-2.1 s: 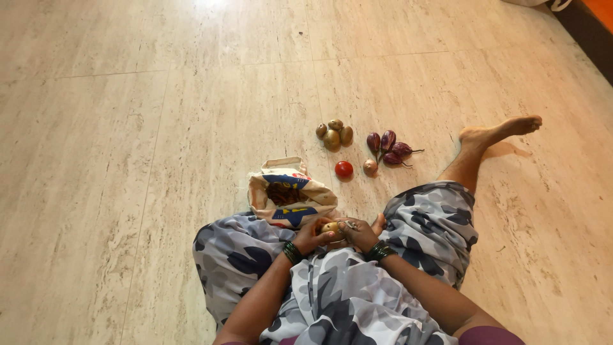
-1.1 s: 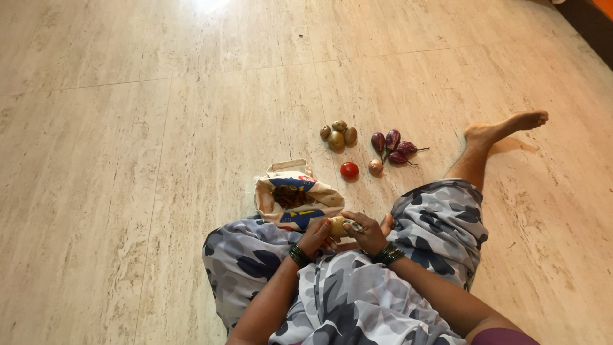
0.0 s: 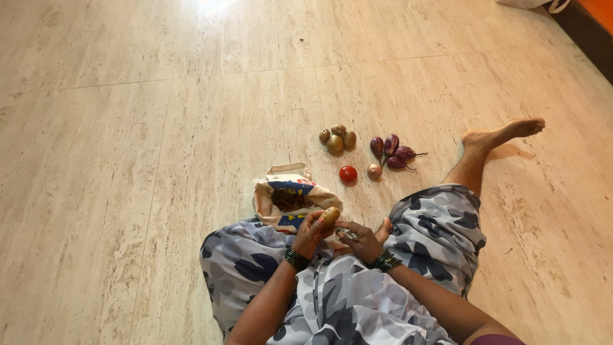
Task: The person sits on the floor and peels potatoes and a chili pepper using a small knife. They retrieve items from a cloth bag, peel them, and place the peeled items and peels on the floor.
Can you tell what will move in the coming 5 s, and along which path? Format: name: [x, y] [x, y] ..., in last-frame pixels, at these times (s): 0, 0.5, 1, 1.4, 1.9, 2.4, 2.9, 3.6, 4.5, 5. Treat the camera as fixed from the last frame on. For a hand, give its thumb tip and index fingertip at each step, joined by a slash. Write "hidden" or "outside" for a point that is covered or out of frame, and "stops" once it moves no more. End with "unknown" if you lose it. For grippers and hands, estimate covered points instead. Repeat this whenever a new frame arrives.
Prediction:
oval brown potato: [329, 217] [329, 234] [336, 236] [333, 235] [337, 236] [340, 234] [324, 170] [311, 137] [312, 142] [312, 142]
small grey knife: [346, 234] [341, 241] [348, 231] [346, 241] [355, 229] [355, 228] [387, 227] [380, 224] stops
left hand: [319, 218]/[324, 213] [321, 218]/[333, 236] [330, 230]/[335, 232] [324, 226]/[335, 233] [335, 237]/[335, 229] [344, 244]/[341, 230] [322, 170]/[321, 173] [320, 144]/[305, 134] [282, 189]/[279, 181] [288, 195]/[282, 180]
right hand: [339, 234]/[337, 222] [338, 239]/[334, 228] [341, 232]/[337, 226] [342, 241]/[338, 229] [346, 227]/[338, 227] [347, 229]/[346, 226] [387, 217]/[379, 216] [382, 219]/[377, 217] [378, 218]/[373, 215] [377, 219]/[372, 216]

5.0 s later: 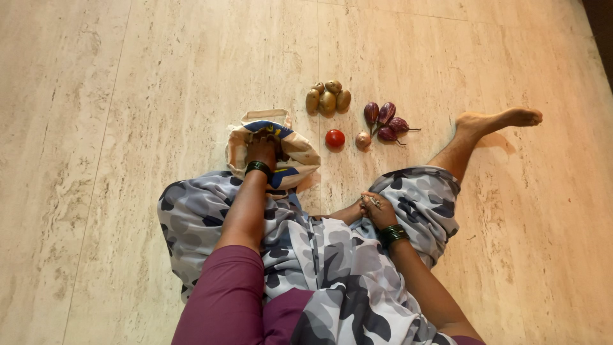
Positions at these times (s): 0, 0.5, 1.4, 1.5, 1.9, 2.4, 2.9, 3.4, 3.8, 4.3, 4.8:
yellow-brown potato: hidden hidden [304, 198] [303, 201] [306, 207] [318, 200] stops
small grey knife: [370, 201] [373, 200] [341, 202] [322, 211] [319, 207] [337, 203] [323, 214] [325, 214] [329, 207] [331, 202] [332, 201]
left hand: [275, 156]/[271, 138] [275, 154]/[273, 145] [292, 181]/[308, 195] [294, 183]/[310, 198] [301, 191]/[312, 191] [302, 187]/[313, 195] [303, 188]/[311, 210] [305, 191]/[311, 208] [309, 195]/[311, 204] [314, 203]/[313, 197] [317, 211]/[314, 193]
right hand: [366, 198]/[361, 194] [366, 196]/[365, 192] [335, 201]/[335, 192] [319, 209]/[317, 198] [315, 207]/[313, 195] [328, 201]/[325, 189] [319, 215]/[316, 200] [318, 212]/[317, 197] [322, 205]/[320, 194] [324, 201]/[316, 195] [325, 200]/[317, 194]

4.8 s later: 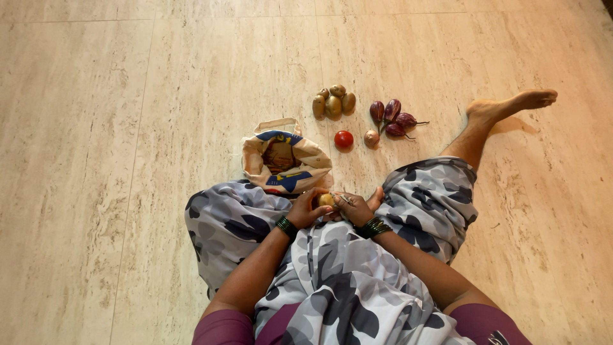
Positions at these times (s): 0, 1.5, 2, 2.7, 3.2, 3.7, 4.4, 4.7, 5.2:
yellow-brown potato: [327, 201] [327, 191] [322, 188] [336, 206] stops
left hand: [329, 209]/[326, 192] [330, 202]/[328, 193] [311, 181]/[324, 194] [334, 205]/[337, 204] [319, 188]/[331, 206] [326, 196]/[329, 203] [331, 203]/[333, 197] [334, 209]/[333, 195] [335, 211]/[334, 194]
right hand: [338, 198]/[330, 194] [340, 200]/[340, 191] [343, 202]/[345, 190] [345, 195]/[337, 195] [342, 210]/[340, 195] [341, 209]/[338, 194] [345, 201]/[337, 197] stops

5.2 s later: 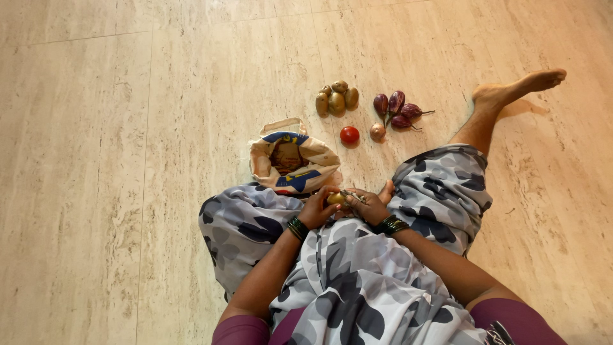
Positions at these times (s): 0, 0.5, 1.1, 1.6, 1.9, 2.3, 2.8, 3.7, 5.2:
left hand: [339, 208]/[337, 191] [338, 202]/[335, 186] [337, 204]/[335, 196] [341, 212]/[338, 197] [335, 198]/[336, 203] [340, 205]/[337, 204] [342, 213]/[336, 203] [337, 200]/[339, 203] [337, 191]/[342, 200]

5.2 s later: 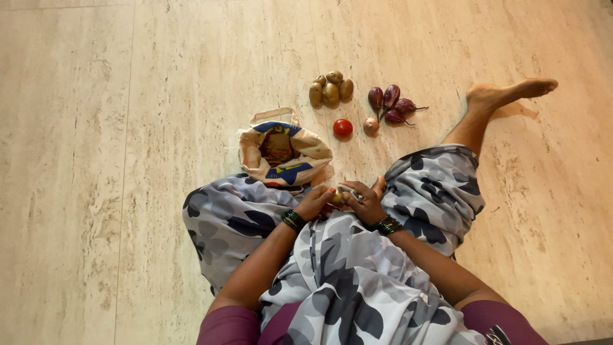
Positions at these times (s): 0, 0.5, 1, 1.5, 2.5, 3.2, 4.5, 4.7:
yellow-brown potato: [336, 196] [340, 187] [335, 131] [325, 67] [327, 76] stops
small grey knife: [351, 192] [375, 179] [376, 178] [376, 185] [376, 182] [373, 180] [375, 176] [375, 175]
left hand: [332, 189]/[336, 198] [342, 189]/[336, 184] [338, 133]/[338, 121] [330, 74]/[330, 57] [276, 151]/[271, 147] [301, 166]/[299, 162] [244, 146]/[243, 144] [256, 146]/[254, 142]
right hand: [345, 195]/[343, 186] [375, 173]/[369, 169] [376, 174]/[371, 170] [376, 179]/[370, 177] [376, 177]/[370, 175] [373, 178]/[368, 175] stops

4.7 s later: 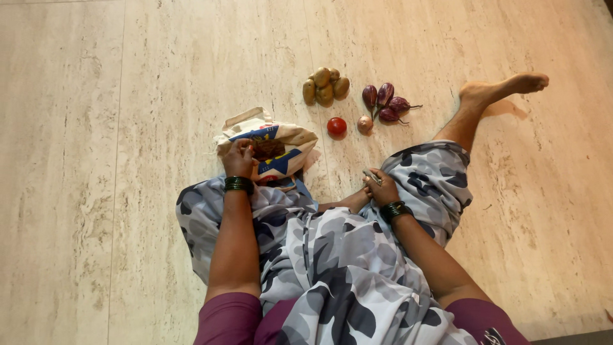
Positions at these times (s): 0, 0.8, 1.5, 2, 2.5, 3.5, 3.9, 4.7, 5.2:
small grey knife: [372, 176] [317, 168] [319, 175] [317, 179] [312, 192] [327, 185] [321, 189] [329, 192] [334, 191]
small chili pepper: [249, 150] [302, 169] [313, 178] [313, 172] [308, 181] [313, 182] [314, 182] [316, 184] [323, 191]
left hand: [251, 147]/[249, 143] [302, 174]/[305, 161] [314, 184]/[318, 173] [312, 182]/[316, 170] [307, 176]/[309, 178] [304, 176]/[308, 174] [310, 179]/[317, 177] [313, 185]/[314, 182] [318, 191]/[318, 191]
right hand: [367, 179]/[365, 171] [315, 170]/[313, 161] [325, 180]/[316, 170] [326, 189]/[313, 176] [326, 198]/[315, 191] [332, 192]/[324, 183] [329, 196]/[320, 190] [329, 194]/[326, 184] [336, 194]/[330, 186]

